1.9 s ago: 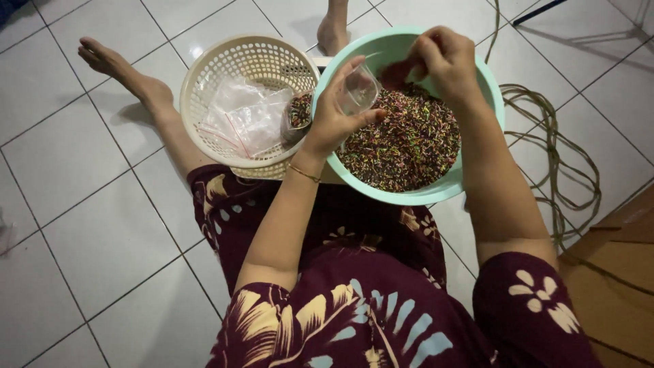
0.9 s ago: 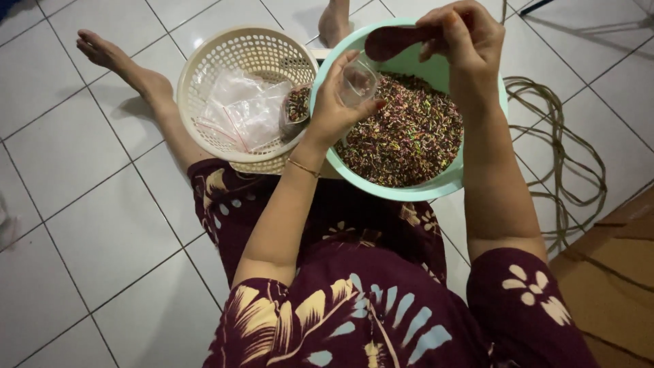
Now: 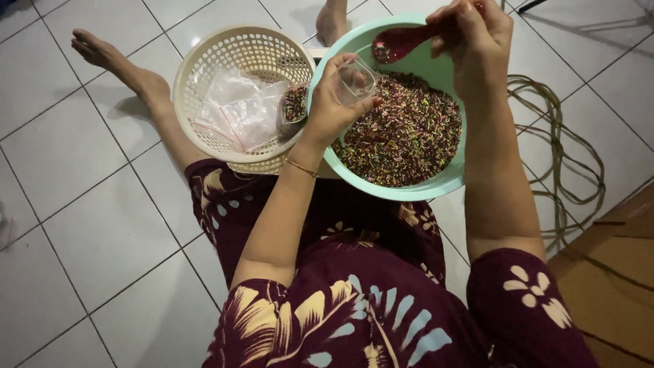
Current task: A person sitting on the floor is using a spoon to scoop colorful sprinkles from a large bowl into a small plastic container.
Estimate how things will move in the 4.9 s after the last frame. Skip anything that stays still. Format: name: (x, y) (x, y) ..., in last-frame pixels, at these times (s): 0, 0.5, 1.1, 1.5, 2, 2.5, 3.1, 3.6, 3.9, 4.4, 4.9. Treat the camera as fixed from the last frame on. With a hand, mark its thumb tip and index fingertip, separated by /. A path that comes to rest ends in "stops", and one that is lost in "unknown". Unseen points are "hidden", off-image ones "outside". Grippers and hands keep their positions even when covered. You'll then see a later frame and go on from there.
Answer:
dark red plastic spoon: (407, 39) (415, 59) (409, 63) (403, 43) (413, 72) (414, 58) (417, 63) (409, 74) (420, 45) (414, 59) (404, 71)
right hand: (455, 7)/(445, 16) (433, 27)/(428, 36) (441, 27)/(434, 36) (456, 10)/(440, 20) (422, 45)/(417, 52) (451, 22)/(442, 30) (433, 31)/(427, 39) (431, 40)/(423, 46) (463, 12)/(452, 22) (428, 36)/(424, 40) (416, 46)/(410, 52)

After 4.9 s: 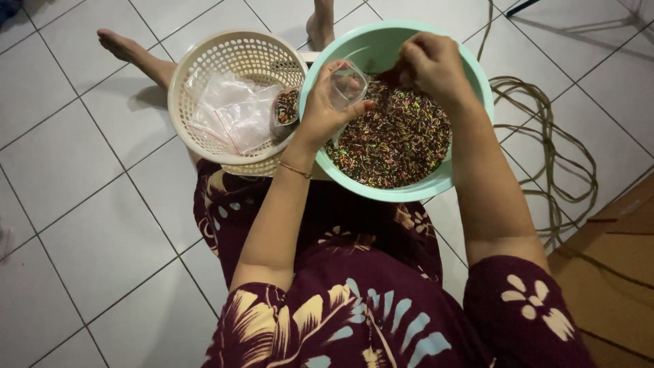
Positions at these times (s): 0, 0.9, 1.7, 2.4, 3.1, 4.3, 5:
dark red plastic spoon: (394, 74) (398, 63) (406, 51) (389, 84) (404, 46) (399, 72) (396, 44)
right hand: (405, 50)/(400, 56) (412, 39)/(408, 43) (442, 18)/(433, 28) (401, 59)/(396, 64) (446, 15)/(435, 24) (420, 39)/(413, 50) (422, 25)/(414, 28)

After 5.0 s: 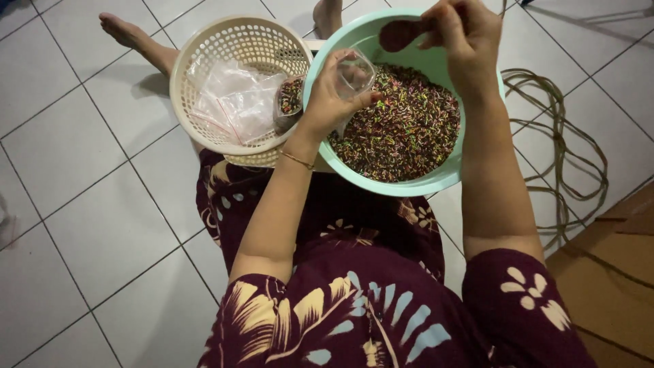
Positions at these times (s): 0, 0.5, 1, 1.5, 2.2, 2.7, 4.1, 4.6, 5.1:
dark red plastic spoon: (409, 32) (400, 63) (410, 41) (406, 32) (403, 54) (409, 24) (413, 32) (405, 26) (390, 83)
right hand: (437, 12)/(428, 15) (408, 44)/(404, 48) (446, 9)/(436, 20) (441, 11)/(431, 17) (422, 29)/(415, 39) outside/(444, 6) outside/(442, 9) (447, 0)/(434, 7) (391, 63)/(389, 73)

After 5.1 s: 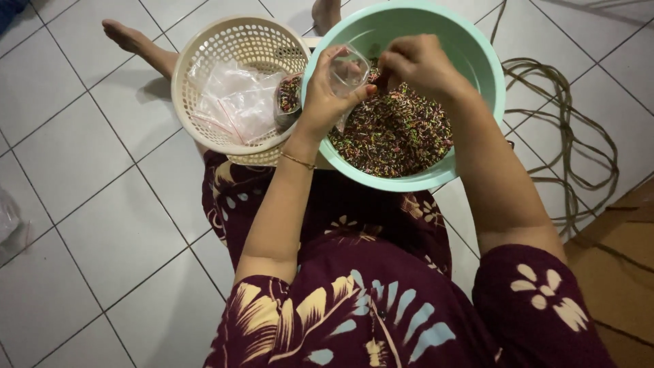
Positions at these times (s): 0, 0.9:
dark red plastic spoon: (385, 78) (398, 16)
right hand: (385, 58)/(384, 68) outside

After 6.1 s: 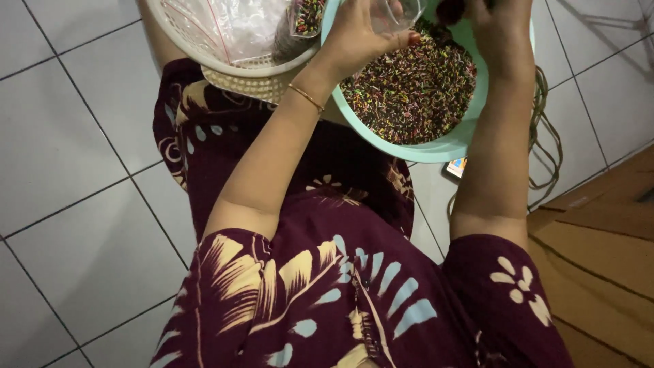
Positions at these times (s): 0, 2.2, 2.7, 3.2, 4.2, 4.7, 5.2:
dark red plastic spoon: (451, 10) hidden outside outside outside outside (416, 4)
left hand: (418, 37)/(397, 13) (417, 37)/outside (415, 39)/outside (413, 37)/outside (413, 37)/outside (414, 34)/outside (416, 33)/outside

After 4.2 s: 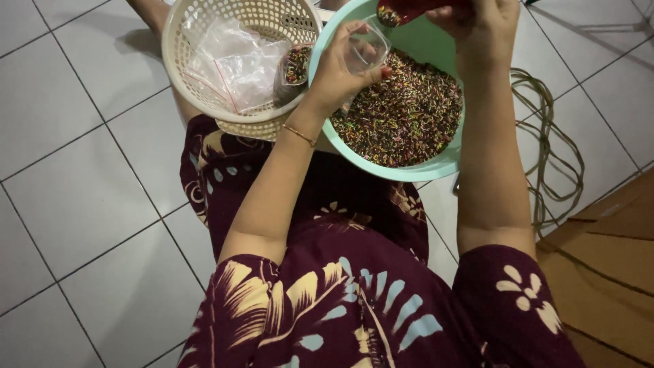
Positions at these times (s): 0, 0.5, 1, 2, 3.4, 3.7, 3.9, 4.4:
dark red plastic spoon: (409, 8) (420, 22) (397, 43) hidden hidden (438, 39) (439, 66) (422, 76)
right hand: outside (437, 2)/(437, 7) (402, 19)/(396, 30) unknown

